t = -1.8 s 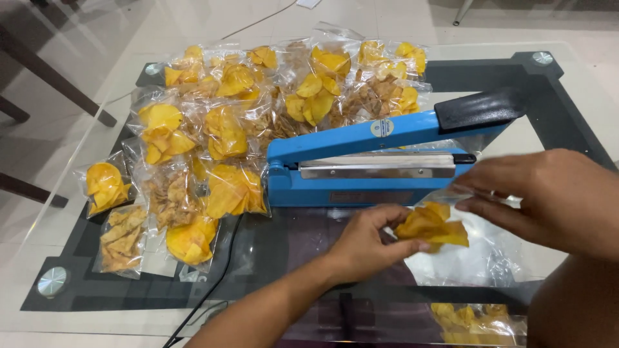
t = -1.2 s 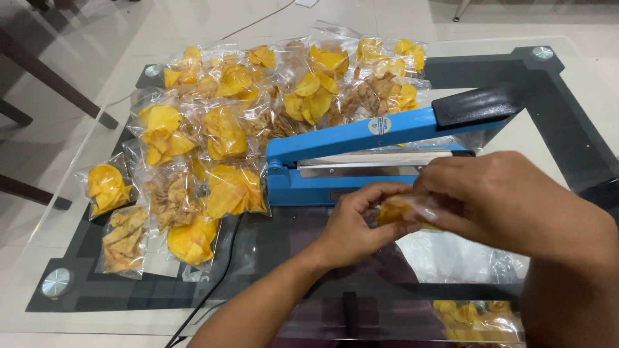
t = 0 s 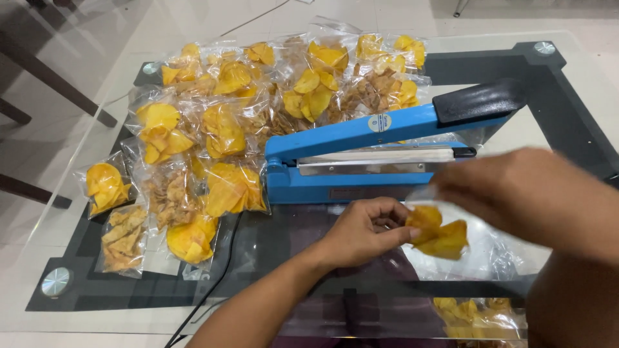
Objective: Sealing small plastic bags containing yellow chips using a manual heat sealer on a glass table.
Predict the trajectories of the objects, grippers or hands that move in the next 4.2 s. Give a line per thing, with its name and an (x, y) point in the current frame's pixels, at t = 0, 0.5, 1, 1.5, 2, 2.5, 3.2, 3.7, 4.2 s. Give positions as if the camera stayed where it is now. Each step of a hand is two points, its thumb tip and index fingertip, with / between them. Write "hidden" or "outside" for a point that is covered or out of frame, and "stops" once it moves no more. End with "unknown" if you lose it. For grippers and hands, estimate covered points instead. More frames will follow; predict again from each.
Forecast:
small bag of yellow chips: (437, 229) (428, 214) (404, 189) (402, 188) (401, 190) (400, 191) (404, 183) stops
left hand: (418, 233)/(414, 226) (411, 213)/(398, 220) (385, 186)/(373, 201) (383, 184)/(371, 196) (379, 185)/(369, 198) (380, 183)/(378, 196) (391, 191)/(413, 214) (384, 192)/(416, 201) (378, 187)/(415, 203)
right hand: (447, 203)/(438, 185) (507, 111)/(532, 87) (492, 82)/(513, 79) (475, 96)/(502, 93) (458, 106)/(486, 120) (453, 109)/(476, 131) (453, 111)/(445, 131) (453, 110)/(445, 130) (450, 111)/(448, 135)

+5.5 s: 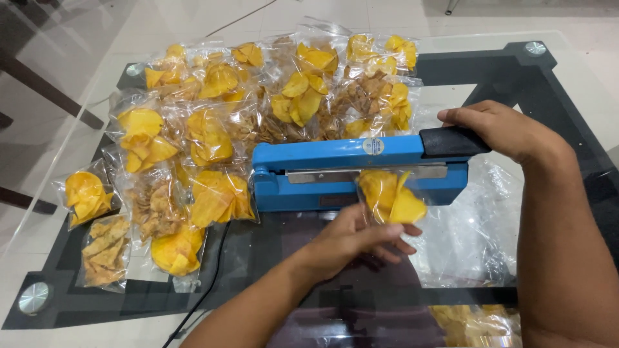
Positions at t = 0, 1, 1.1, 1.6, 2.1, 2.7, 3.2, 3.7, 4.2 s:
small bag of yellow chips: (391, 197) (394, 182) (392, 192) (388, 203) (394, 183) (388, 203) (398, 212) (412, 223) (405, 221)
left hand: (399, 230)/(415, 218) (373, 203)/(397, 195) (387, 212)/(402, 209) (383, 203)/(403, 206) (364, 189)/(399, 198) (383, 197)/(389, 198) (395, 221)/(398, 207) (407, 238)/(410, 211) (402, 234)/(406, 210)
right hand: (442, 113)/(437, 134) (442, 113)/(438, 133) (442, 113)/(439, 136) (442, 114)/(440, 137) (440, 114)/(439, 139) (443, 113)/(441, 130) (488, 62)/(474, 93) (463, 110)/(481, 80) (429, 227)/(404, 180)

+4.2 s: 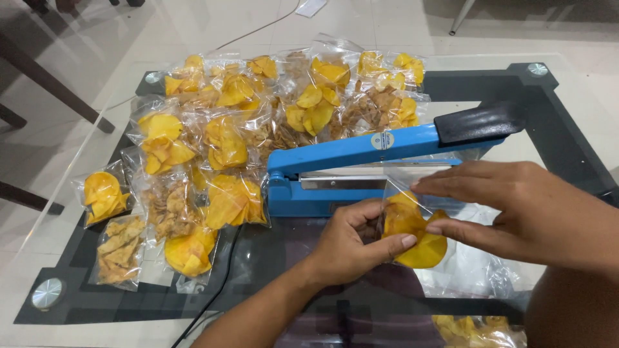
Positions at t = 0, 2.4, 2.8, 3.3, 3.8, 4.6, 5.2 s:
left hand: (412, 240)/(415, 217) (246, 116)/(237, 106) (222, 104)/(209, 94) (240, 125)/(230, 106) (290, 95)/(277, 84) (316, 80)/(296, 64) (327, 63)/(320, 61)

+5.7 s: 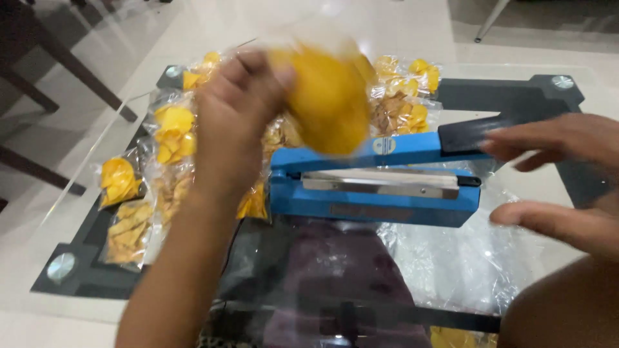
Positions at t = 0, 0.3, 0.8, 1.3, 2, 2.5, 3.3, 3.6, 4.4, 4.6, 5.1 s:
fuller bag of yellow chips: (324, 92) (372, 218) (368, 216) (399, 239) (410, 257) (384, 216) (416, 263) (392, 238) (383, 234) (384, 234) (410, 269)
left hand: (293, 84)/(281, 75) (358, 205)/(350, 185) (375, 243)/(377, 211) (387, 271)/(397, 235) (400, 280)/(407, 264) (386, 243)/(385, 225) (396, 293)/(407, 262) (387, 260)/(389, 228) (391, 267)/(390, 227) (391, 265)/(391, 228) (397, 291)/(404, 268)
right hand: (489, 224)/(487, 135) (393, 202)/(385, 180) (387, 186)/(381, 164) (445, 207)/(441, 189) (491, 162)/(503, 136) (478, 132)/(501, 115) (441, 221)/(446, 147) (420, 250)/(410, 208) (413, 218)/(396, 202) (405, 216)/(399, 202) (464, 210)/(467, 206)

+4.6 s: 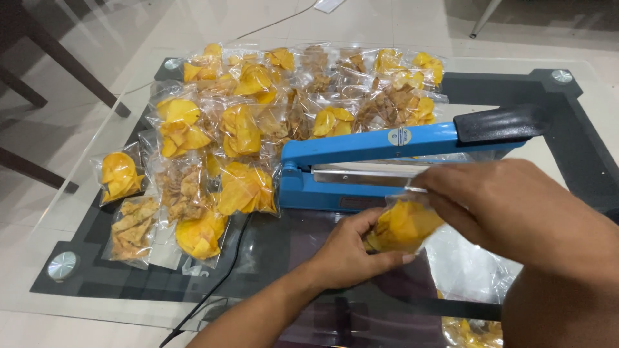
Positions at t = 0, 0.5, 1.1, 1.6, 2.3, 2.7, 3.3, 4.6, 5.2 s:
fuller bag of yellow chips: (404, 224) (429, 259) (416, 243) (398, 211) (396, 207) (395, 207) (395, 207) (397, 210) (403, 199)
left hand: (409, 256)/(407, 220) (416, 282)/(420, 259) (411, 248)/(413, 237) (400, 232)/(391, 206) (396, 226)/(390, 203) (395, 227)/(390, 203) (396, 226)/(390, 204) (380, 206)/(394, 203) (371, 216)/(415, 225)
right hand: (426, 207)/(418, 194) (481, 202)/(485, 197) (526, 148)/(542, 127) (503, 116)/(524, 102) (497, 101)/(519, 104) (487, 96)/(509, 104) (475, 111)/(492, 115) (454, 132)/(461, 149) (453, 131)/(461, 149)

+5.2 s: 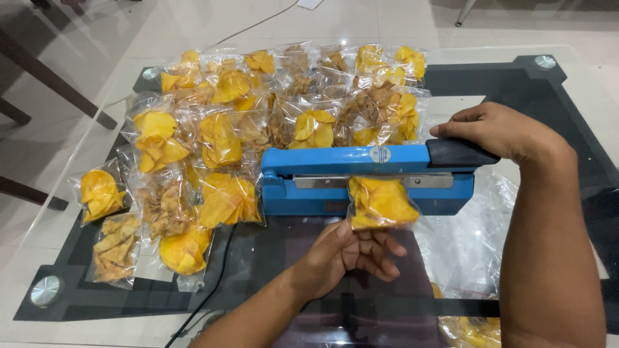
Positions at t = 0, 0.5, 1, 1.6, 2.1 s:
left hand: (350, 222)/(397, 227) (389, 260)/(398, 251) (393, 274)/(404, 250) (381, 256)/(388, 214) (386, 261)/(395, 221)

